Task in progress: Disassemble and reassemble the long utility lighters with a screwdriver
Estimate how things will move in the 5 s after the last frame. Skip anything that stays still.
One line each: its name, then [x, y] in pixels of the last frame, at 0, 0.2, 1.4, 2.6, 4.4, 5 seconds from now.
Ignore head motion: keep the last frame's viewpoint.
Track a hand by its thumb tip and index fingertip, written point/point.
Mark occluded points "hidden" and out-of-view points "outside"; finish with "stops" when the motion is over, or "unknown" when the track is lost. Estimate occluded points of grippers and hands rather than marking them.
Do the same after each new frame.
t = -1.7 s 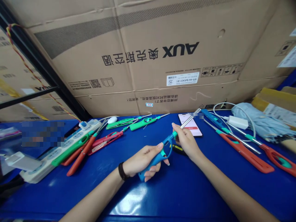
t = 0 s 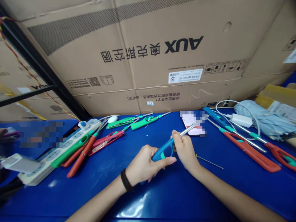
blue utility lighter: [164, 150] [165, 153] [170, 129] [168, 138] hidden hidden
left hand: [175, 158]/[161, 169] [178, 161]/[164, 173] [157, 139]/[157, 130] [164, 139]/[164, 154] unknown
right hand: [171, 131]/[174, 143] [170, 131]/[175, 144] [182, 116]/[186, 129] [179, 121]/[172, 128] [160, 142]/[156, 147] unknown

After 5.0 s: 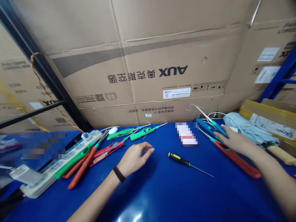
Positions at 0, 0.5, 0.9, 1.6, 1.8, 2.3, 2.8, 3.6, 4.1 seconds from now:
green utility lighter body: [142, 133] [142, 133] [141, 135] [146, 155] [147, 165] [140, 172] [141, 162] [138, 164] [140, 166]
green lighter cover half: hidden hidden hidden hidden hidden [147, 154] [144, 151] [140, 149] [141, 149]
metal lighter nozzle tube: [161, 125] [161, 125] [161, 126] [164, 141] [166, 147] [168, 146] [168, 148] [176, 150] hidden
left hand: [154, 149]/[154, 149] [144, 139]/[143, 131] [156, 131]/[152, 129] [158, 151]/[154, 151] [161, 158]/[157, 158] [152, 165]/[151, 153] [148, 172]/[149, 141] [142, 149]/[143, 154] [146, 156]/[147, 148]

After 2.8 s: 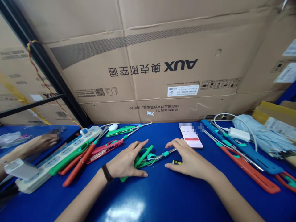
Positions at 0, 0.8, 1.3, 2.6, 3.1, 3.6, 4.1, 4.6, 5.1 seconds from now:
green utility lighter body: [140, 166] [137, 168] [139, 170] [143, 162] [144, 160] [147, 156] [145, 158] [147, 164] [145, 169]
green lighter cover half: [143, 156] [138, 152] [139, 153] [140, 153] [140, 153] [139, 151] stops
clear fuel tank: hidden [130, 169] [133, 174] hidden [137, 163] [139, 157] [138, 159] [139, 163] [139, 166]
teal plastic trigger: hidden [149, 159] [150, 156] hidden hidden hidden [152, 155] [153, 162] [156, 160]
metal lighter nozzle tube: [171, 151] [179, 153] hidden [171, 153] [173, 151] [176, 153] [180, 156] [186, 160] [203, 163]
left hand: [147, 175]/[149, 141] [142, 149]/[142, 154] [146, 157]/[147, 149] [144, 165]/[146, 154] [144, 168]/[147, 154] [146, 161]/[149, 149] [144, 161]/[145, 155] [147, 168]/[148, 163] [148, 161]/[150, 159]
right hand: [169, 166]/[167, 151] [162, 164]/[159, 165] [161, 160]/[159, 157] [178, 149]/[177, 151] [231, 133]/[234, 139] [161, 160]/[161, 151] [164, 159]/[161, 157] [159, 169]/[164, 166] [157, 163]/[157, 163]

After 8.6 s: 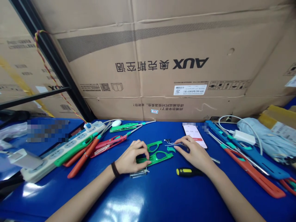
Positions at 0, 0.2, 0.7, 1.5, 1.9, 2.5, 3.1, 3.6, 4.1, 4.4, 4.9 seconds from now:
teal plastic trigger: [171, 149] [171, 149] [171, 149] [155, 145] [155, 150] [156, 150] [153, 152] [155, 153] [155, 148] stops
black piezo igniter with wires: [168, 141] [168, 141] [168, 141] [167, 142] [164, 147] [161, 151] [160, 153] [160, 154] [159, 155] [160, 152] [161, 151]
metal lighter nozzle tube: [216, 160] [216, 160] [213, 159] [208, 157] [202, 156] [201, 156] [199, 157] [198, 157] [198, 156] [197, 156] [200, 156]
thin translucent plastic tube: [172, 146] [174, 143] [179, 132] hidden hidden hidden hidden hidden hidden hidden hidden
left hand: [150, 162]/[148, 160] [152, 166]/[150, 164] [161, 154]/[163, 153] [155, 148]/[155, 145] [154, 154]/[158, 146] [157, 156]/[158, 147] [155, 155]/[151, 155] [154, 155]/[157, 153] [155, 152]/[157, 150] [153, 150]/[157, 144] [153, 150]/[157, 146]
right hand: [177, 146]/[176, 145] [178, 146]/[178, 145] [182, 138]/[182, 141] [173, 146]/[173, 147] [168, 153]/[170, 147] [167, 155]/[165, 156] [166, 157]/[164, 157] [165, 159]/[163, 155] [166, 159]/[163, 155] [167, 156]/[163, 152] [168, 155]/[165, 151]

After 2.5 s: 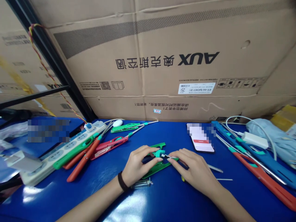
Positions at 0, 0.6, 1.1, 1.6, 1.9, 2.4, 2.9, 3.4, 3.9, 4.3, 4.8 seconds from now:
teal plastic trigger: [160, 154] [157, 156] [159, 156] [158, 151] [156, 149] [157, 150] [159, 155] [160, 151] [166, 161] [166, 157] [168, 155]
metal lighter nozzle tube: [216, 169] [215, 169] [214, 169] [213, 167] [212, 167] [214, 167] [213, 166] [207, 165] [202, 163] [207, 164] [210, 166]
left hand: [161, 160]/[161, 150] [159, 159]/[154, 159] [157, 158]/[160, 156] [158, 156]/[160, 153] [156, 154]/[160, 147] [156, 154]/[161, 149] [159, 157]/[159, 155] [159, 152]/[156, 150] [166, 164]/[163, 160] [165, 162]/[165, 154] [164, 161]/[165, 156]
right hand: [171, 160]/[169, 160] [170, 161]/[168, 160] [169, 164]/[167, 159] [170, 164]/[166, 158] [171, 160]/[167, 155] [172, 159]/[169, 155] [172, 159]/[168, 152] [171, 161]/[167, 151] [166, 164]/[165, 161] [168, 159]/[169, 160] [170, 156]/[168, 156]

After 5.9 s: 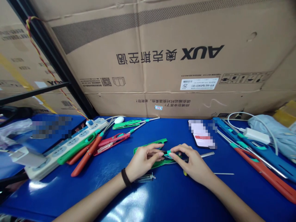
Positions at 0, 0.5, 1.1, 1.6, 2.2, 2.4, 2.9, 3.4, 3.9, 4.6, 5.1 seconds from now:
green utility lighter body: [160, 163] [160, 163] [160, 163] [160, 162] [161, 160] [161, 160] [162, 159] [162, 159] [162, 158] [162, 158] [166, 158]
metal lighter nozzle tube: [207, 155] [207, 155] [207, 154] [207, 157] [209, 159] [211, 160] stops
left hand: [166, 154]/[165, 148] [165, 155]/[162, 159] [164, 160]/[163, 152] [162, 169]/[161, 156] [163, 167]/[162, 157] [163, 166]/[162, 157] [163, 166]/[163, 156] [164, 166]/[164, 156] [164, 166]/[164, 153] [164, 166]/[163, 153] [160, 155]/[163, 151]
right hand: [170, 153]/[170, 156] [169, 154]/[167, 156] [168, 152]/[165, 149] [166, 154]/[162, 153] [165, 153]/[163, 151] [168, 155]/[166, 153] [171, 157]/[170, 158] [168, 154]/[172, 158] [169, 152]/[173, 159] [170, 149]/[172, 155] [171, 147]/[173, 152]

